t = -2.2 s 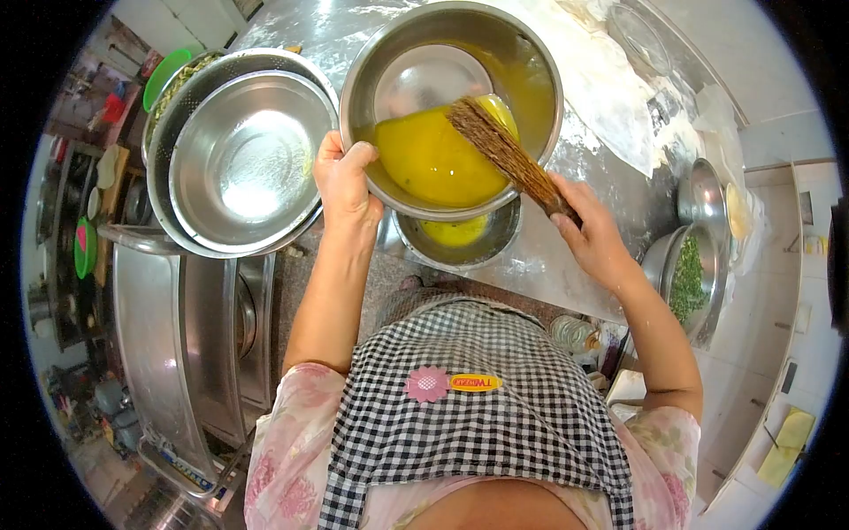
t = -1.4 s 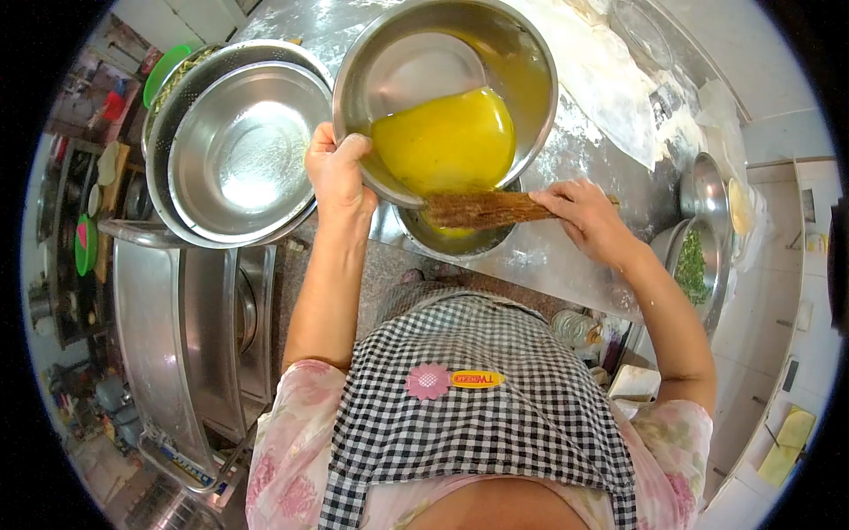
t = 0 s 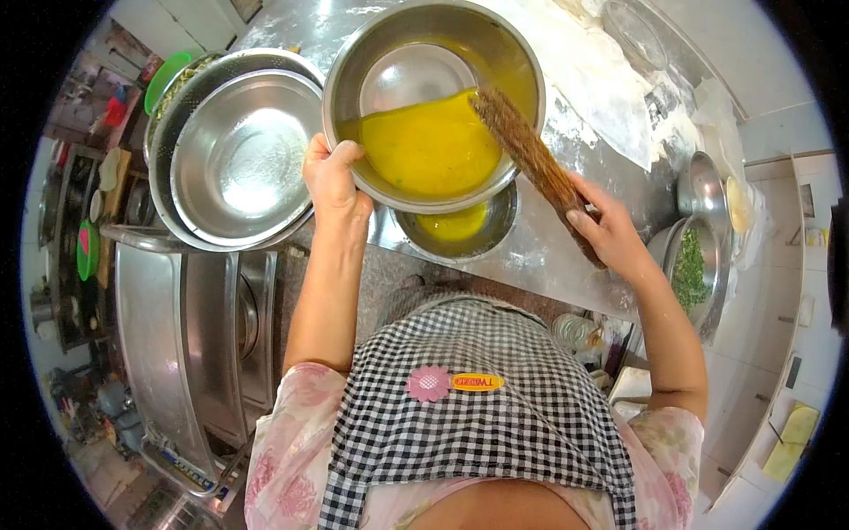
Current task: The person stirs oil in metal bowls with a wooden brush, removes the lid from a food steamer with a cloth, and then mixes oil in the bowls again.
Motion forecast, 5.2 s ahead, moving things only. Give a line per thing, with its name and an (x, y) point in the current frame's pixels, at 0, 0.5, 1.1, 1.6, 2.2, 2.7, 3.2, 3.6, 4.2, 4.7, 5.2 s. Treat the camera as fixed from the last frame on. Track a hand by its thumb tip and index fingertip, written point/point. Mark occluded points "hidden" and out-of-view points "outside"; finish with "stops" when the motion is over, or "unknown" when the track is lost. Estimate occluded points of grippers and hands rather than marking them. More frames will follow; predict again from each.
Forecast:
large deep steel bowl of yellow oil: (434, 105) (442, 113) (446, 116) (445, 115) (432, 105) (433, 103) (434, 104) (431, 105) (427, 108) (416, 114) (416, 116)
brown wooden bristle brush: (539, 172) (503, 178) (466, 172) (489, 169) (523, 229) (527, 231) (533, 231) (537, 231) (566, 213) (584, 213) (595, 206)
left hand: (361, 145)/(346, 138) (367, 150)/(353, 145) (371, 152)/(356, 146) (368, 152)/(354, 147) (356, 142)/(340, 136) (355, 140)/(338, 131) (356, 141)/(340, 135) (356, 144)/(340, 138) (353, 148)/(336, 143) (349, 151)/(330, 149) (348, 154)/(329, 156)
right hand: (572, 217)/(564, 176) (528, 216)/(525, 175) (535, 190)/(509, 159) (549, 192)/(524, 158) (561, 237)/(533, 215) (563, 244)/(537, 218) (572, 246)/(547, 222) (575, 249)/(552, 224) (599, 230)/(580, 202) (620, 228)/(597, 197) (631, 226)/(602, 187)

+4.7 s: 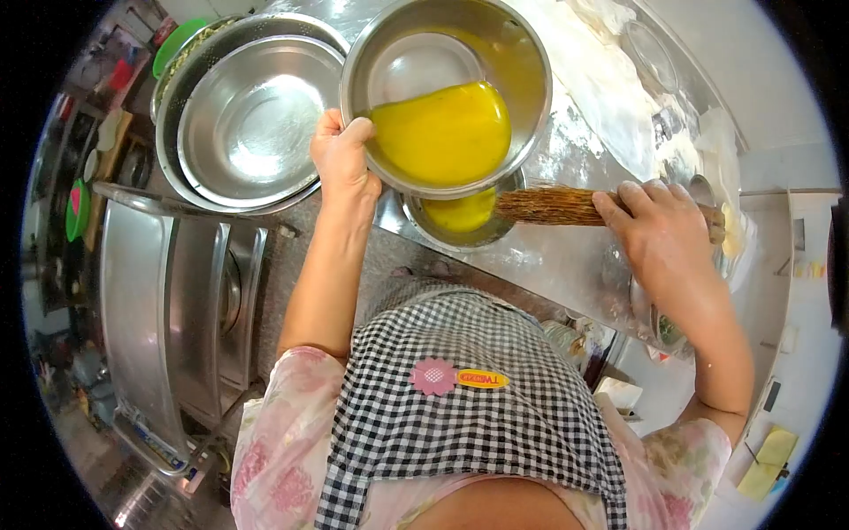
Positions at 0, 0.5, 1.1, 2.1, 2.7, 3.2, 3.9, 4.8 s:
brown wooden bristle brush: (600, 209) (614, 202) (615, 205) (604, 207) (535, 169) (536, 168) (524, 200) (545, 220)
right hand: (632, 227)/(614, 196) (645, 224)/(622, 185) (647, 225)/(622, 189) (647, 225)/(618, 187) (572, 218)/(569, 180) (592, 217)/(578, 170) (575, 209)/(541, 184) (576, 242)/(560, 212)

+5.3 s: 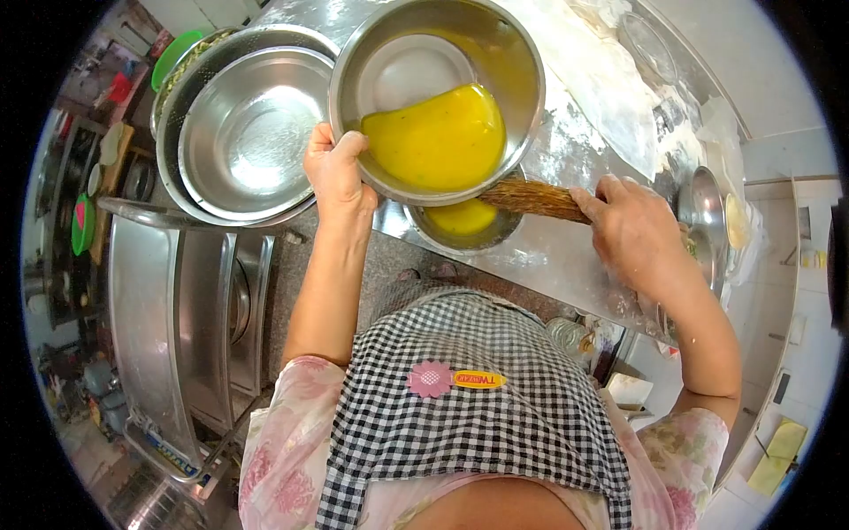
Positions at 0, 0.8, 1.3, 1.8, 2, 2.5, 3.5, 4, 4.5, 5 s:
large deep steel bowl of yellow oil: (436, 99) (438, 97) (444, 99) (440, 100) (440, 100) (439, 96) (453, 89) (463, 88) (465, 70) (461, 87)
brown wooden bristle brush: (568, 204) (576, 204) (544, 220) (570, 204) (576, 201) (574, 217) (573, 151) (570, 133) (545, 162) (526, 161)
left hand: (363, 136)/(345, 132) (364, 132)/(348, 123) (367, 135)/(357, 116) (368, 137)/(351, 133) (367, 136)/(350, 130) (365, 132)/(348, 129) (368, 140)/(352, 123) (380, 142)/(362, 113) (374, 98)/(362, 81) (366, 101)/(365, 80)
right hand: (606, 221)/(587, 194) (607, 221)/(592, 197) (570, 238)/(560, 216) (602, 221)/(586, 198) (609, 221)/(588, 189) (604, 232)/(591, 214) (643, 201)/(625, 158) (632, 172)/(616, 135) (616, 210)/(600, 166) (592, 224)/(577, 172)

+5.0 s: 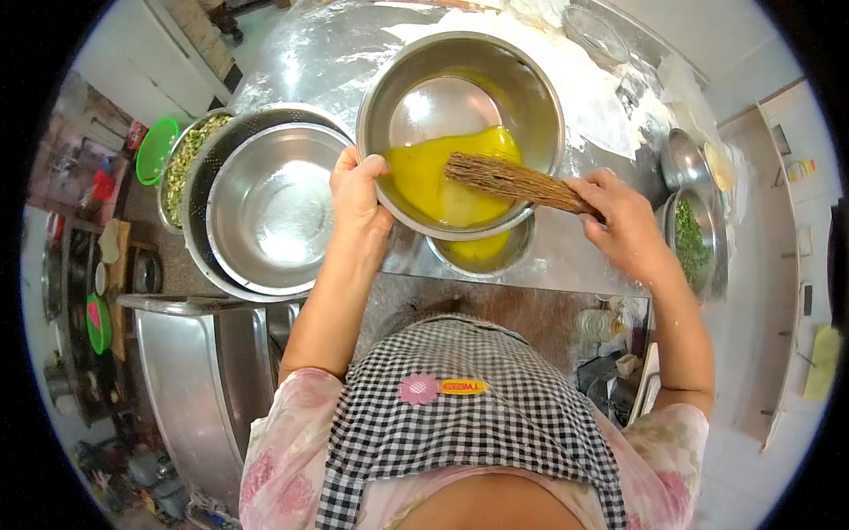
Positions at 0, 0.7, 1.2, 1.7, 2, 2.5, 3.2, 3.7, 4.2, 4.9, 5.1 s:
large deep steel bowl of yellow oil: (460, 135) (461, 138) (459, 144) (455, 150) stops
brown wooden bristle brush: (531, 185) (516, 214) (558, 221) (551, 226) (576, 199) (611, 178) (561, 220) (561, 218) (531, 206) (488, 220) (505, 213)
left hand: (384, 165)/(376, 146) (390, 174)/(372, 168) (387, 181)/(369, 175) (384, 187)/(365, 183) (383, 188)/(364, 185) (382, 189)/(365, 186) (381, 187)/(363, 184) (387, 187)/(369, 181) (377, 190)/(360, 183) stops
right hand: (596, 221)/(573, 183) (585, 231)/(558, 198) (620, 233)/(593, 206) (613, 236)/(586, 212) (639, 219)/(612, 187) (647, 184)/(623, 162) (610, 221)/(579, 203) (599, 220)/(581, 207) (595, 219)/(568, 193) (559, 235)/(534, 206) (584, 231)/(554, 198)

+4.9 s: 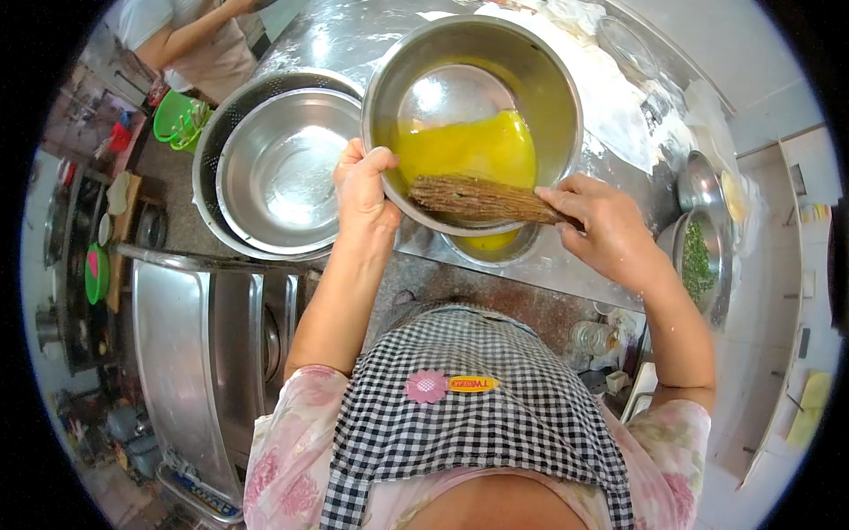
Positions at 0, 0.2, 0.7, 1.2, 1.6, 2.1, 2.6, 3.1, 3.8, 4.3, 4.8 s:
large deep steel bowl of yellow oil: (472, 126) (472, 128) (465, 125) (441, 121) (376, 109) (287, 117) (261, 124) (263, 127) (259, 126) (257, 125) (253, 122)
brown wooden bristle brush: (501, 201) (519, 196) (549, 203) (517, 213) (450, 186) (383, 180) (394, 120) (334, 185) (333, 176) (333, 172) (329, 168)
left hand: (396, 156)/(380, 146) (396, 158)/(381, 148) (387, 158)/(374, 147) (363, 160)/(349, 149) (302, 164)/(287, 154) (240, 180)/(224, 174) (223, 187)/(207, 183) (223, 186)/(207, 183) (218, 186)/(204, 178) stops
right hand: (571, 225)/(549, 194) (597, 225)/(570, 188) (624, 234)/(599, 198) (599, 235)/(571, 198) (548, 206)/(510, 166) (472, 178)/(429, 151) (484, 120)/(436, 92) (400, 174)/(364, 157) (402, 156)/(360, 142) (406, 152)/(360, 138) (401, 148)/(356, 135)

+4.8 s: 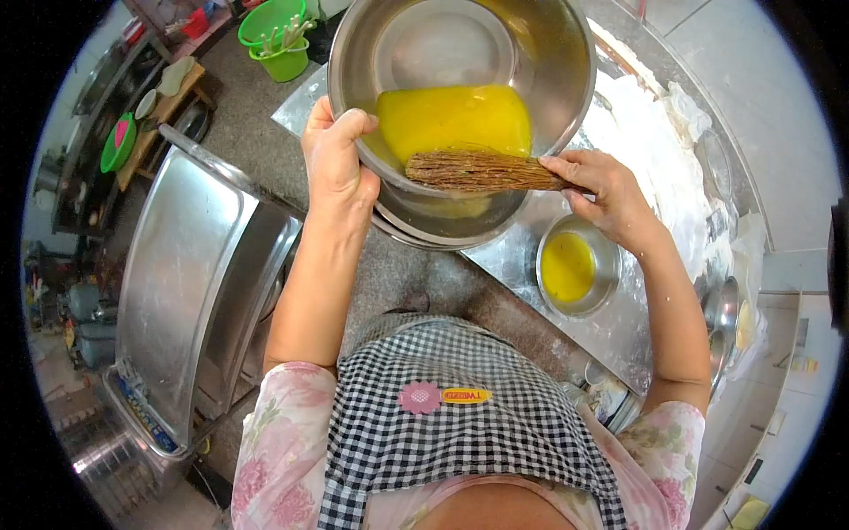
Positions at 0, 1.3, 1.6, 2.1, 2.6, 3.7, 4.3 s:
large deep steel bowl of yellow oil: (462, 82) (457, 67) (461, 68) (467, 67) stops
left hand: (371, 116)/(355, 100) (362, 107)/(346, 87) (365, 108)/(349, 89) (366, 105)/(354, 83) (370, 104)/(360, 76) (365, 110)/(354, 78) (361, 115)/(351, 86)

